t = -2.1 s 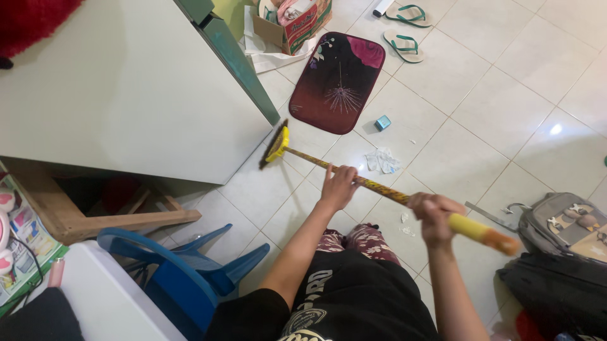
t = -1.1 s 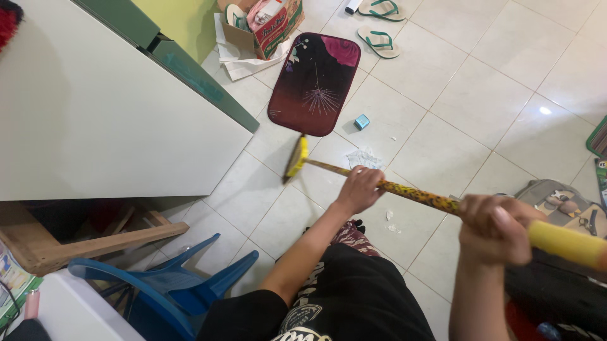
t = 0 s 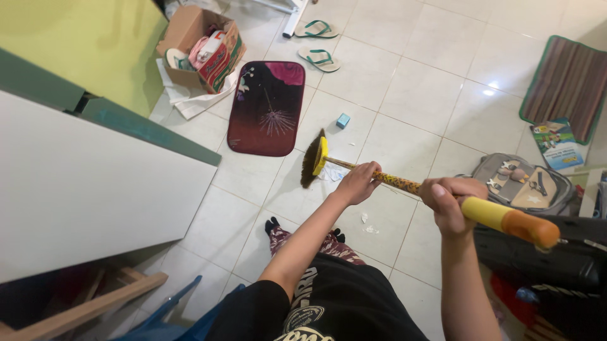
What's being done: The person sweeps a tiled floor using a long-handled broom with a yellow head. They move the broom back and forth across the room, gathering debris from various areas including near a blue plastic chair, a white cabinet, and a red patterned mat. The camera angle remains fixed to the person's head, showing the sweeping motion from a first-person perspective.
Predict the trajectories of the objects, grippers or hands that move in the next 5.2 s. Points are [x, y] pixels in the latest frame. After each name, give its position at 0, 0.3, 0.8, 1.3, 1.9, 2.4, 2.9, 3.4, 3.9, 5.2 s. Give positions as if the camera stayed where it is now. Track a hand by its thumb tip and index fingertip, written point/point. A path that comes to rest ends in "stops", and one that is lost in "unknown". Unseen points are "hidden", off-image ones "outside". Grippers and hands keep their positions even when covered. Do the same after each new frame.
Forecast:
long-handled broom with yellow head: [377, 176] [375, 172] [347, 153] [330, 158] [309, 214] [299, 284] [286, 252] [280, 184] [280, 203] [222, 251]
left hand: [381, 181]/[378, 171] [408, 191]/[408, 176] [389, 182]/[401, 168] [364, 190]/[377, 170] [300, 200]/[322, 207] [292, 266]/[293, 263] [282, 236]/[265, 227] [202, 80]/[237, 135] [255, 131]/[258, 164] [130, 188]/[176, 226]
right hand: [437, 187]/[453, 210] [430, 176]/[438, 203] [391, 145]/[390, 152] [331, 191]/[357, 179] [312, 205]/[319, 205] [308, 268]/[308, 281] [296, 250]/[293, 253] [304, 187]/[296, 197] [292, 207]/[288, 211] [250, 244]/[247, 250]

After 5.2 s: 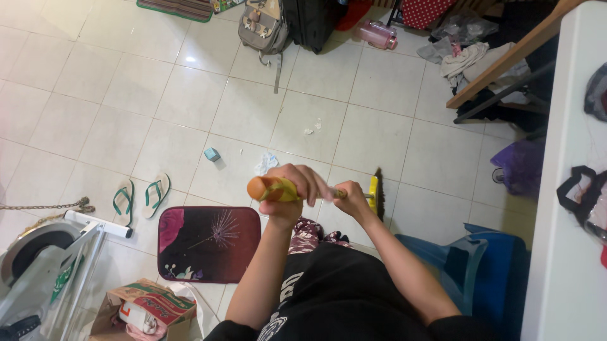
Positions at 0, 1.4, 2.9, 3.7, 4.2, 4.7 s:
long-handled broom with yellow head: [336, 193] [378, 187] [356, 90] [387, 66] [389, 73] [357, 80]
left hand: [258, 214]/[301, 196] [298, 170]/[333, 192] [304, 60]/[339, 96] [379, 12]/[394, 60] [325, 68]/[359, 75] [357, 61]/[364, 86]
right hand: [337, 196]/[342, 198] [376, 189]/[382, 186] [340, 109]/[350, 112] [360, 97]/[370, 99] [375, 98]/[383, 99] [336, 104]/[349, 106]

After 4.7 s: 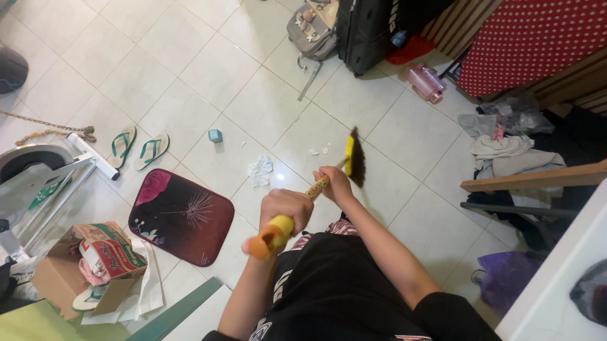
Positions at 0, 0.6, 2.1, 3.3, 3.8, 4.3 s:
long-handled broom with yellow head: [322, 183] [345, 173] [355, 150] [308, 101] [275, 100] [260, 93]
left hand: [250, 243]/[287, 230] [260, 178]/[299, 197] [320, 180]/[353, 197] [212, 72]/[251, 107] [204, 58]/[241, 106] [120, 80]/[168, 104]
right hand: [314, 174]/[326, 180] [345, 169]/[353, 175] [335, 152]/[346, 154] [312, 113]/[323, 118] [277, 116]/[287, 121] [273, 107]/[283, 115]

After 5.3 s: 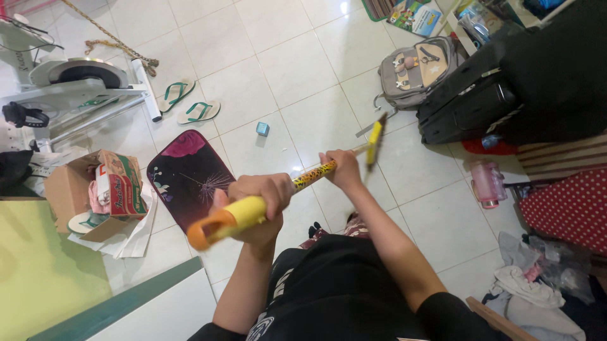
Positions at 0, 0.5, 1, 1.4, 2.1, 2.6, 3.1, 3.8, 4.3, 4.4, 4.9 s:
long-handled broom with yellow head: [327, 168] [354, 152] [365, 130] [361, 128] [368, 133] [349, 115] [330, 151] [295, 295] outside outside outside
left hand: [216, 191]/[265, 216] [296, 137]/[324, 165] [285, 116]/[324, 140] [334, 114]/[354, 143] [292, 126]/[328, 143] [315, 131]/[348, 151] [249, 229]/[281, 194] outside/[269, 328] outside outside outside
right hand: [319, 156]/[330, 166] [349, 159]/[353, 159] [355, 138]/[362, 144] [345, 139]/[354, 143] [358, 146]/[359, 148] [329, 128]/[341, 131] [314, 159]/[323, 160] [296, 315]/[308, 299] outside outside outside

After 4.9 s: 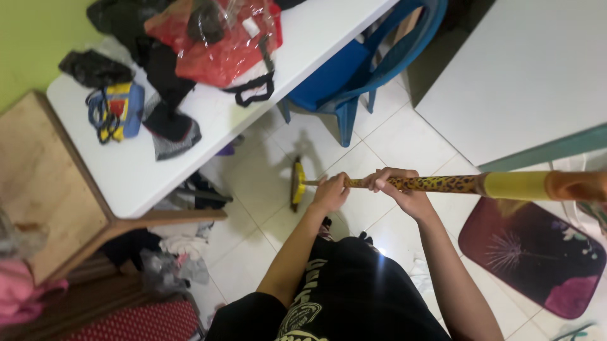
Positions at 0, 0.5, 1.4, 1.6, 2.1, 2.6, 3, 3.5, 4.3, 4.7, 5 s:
long-handled broom with yellow head: [360, 184] [353, 195] [338, 223] [308, 249] [311, 274] [277, 297] [301, 285] [365, 241] [390, 220] [368, 230] [393, 222]
left hand: [348, 189]/[346, 182] [344, 201]/[338, 191] [338, 223]/[332, 215] [310, 245]/[303, 237] [320, 260]/[312, 251] [285, 285]/[275, 274] [309, 271]/[300, 264] [366, 231]/[357, 225] [383, 214]/[374, 208] [360, 222]/[347, 214] [388, 214]/[376, 210]
right hand: [377, 180]/[379, 190] [382, 192]/[381, 199] [410, 212]/[415, 231] [365, 243]/[373, 258] [367, 304]/[365, 303] [301, 307]/[317, 320] [333, 298]/[352, 314] [456, 234]/[471, 248] [490, 200]/[502, 215] [434, 226]/[448, 241] [474, 210]/[490, 223]

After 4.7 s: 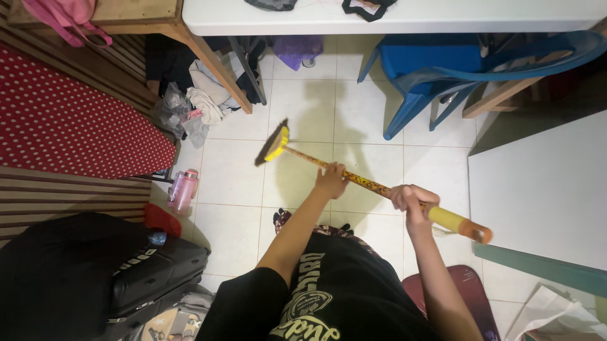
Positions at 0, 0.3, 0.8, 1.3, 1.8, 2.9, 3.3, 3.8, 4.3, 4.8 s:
long-handled broom with yellow head: [351, 176] [376, 177] [333, 171] [315, 169] [246, 183] [244, 164] [292, 134] [308, 124] [335, 111] [294, 105]
left hand: [348, 178]/[343, 166] [375, 182]/[370, 173] [333, 175]/[325, 166] [323, 172]/[316, 164] [261, 184]/[253, 179] [259, 169]/[255, 162] [303, 144]/[299, 136] [313, 136]/[308, 129] [332, 122]/[331, 115] [296, 121]/[294, 113]
right hand: [409, 186]/[407, 209] [452, 189]/[453, 213] [405, 167]/[404, 187] [387, 158]/[388, 180] [268, 167]/[281, 187] [255, 154]/[267, 174] [349, 112]/[352, 136] [341, 100]/[351, 123] [408, 77]/[400, 105] [319, 74]/[329, 97]

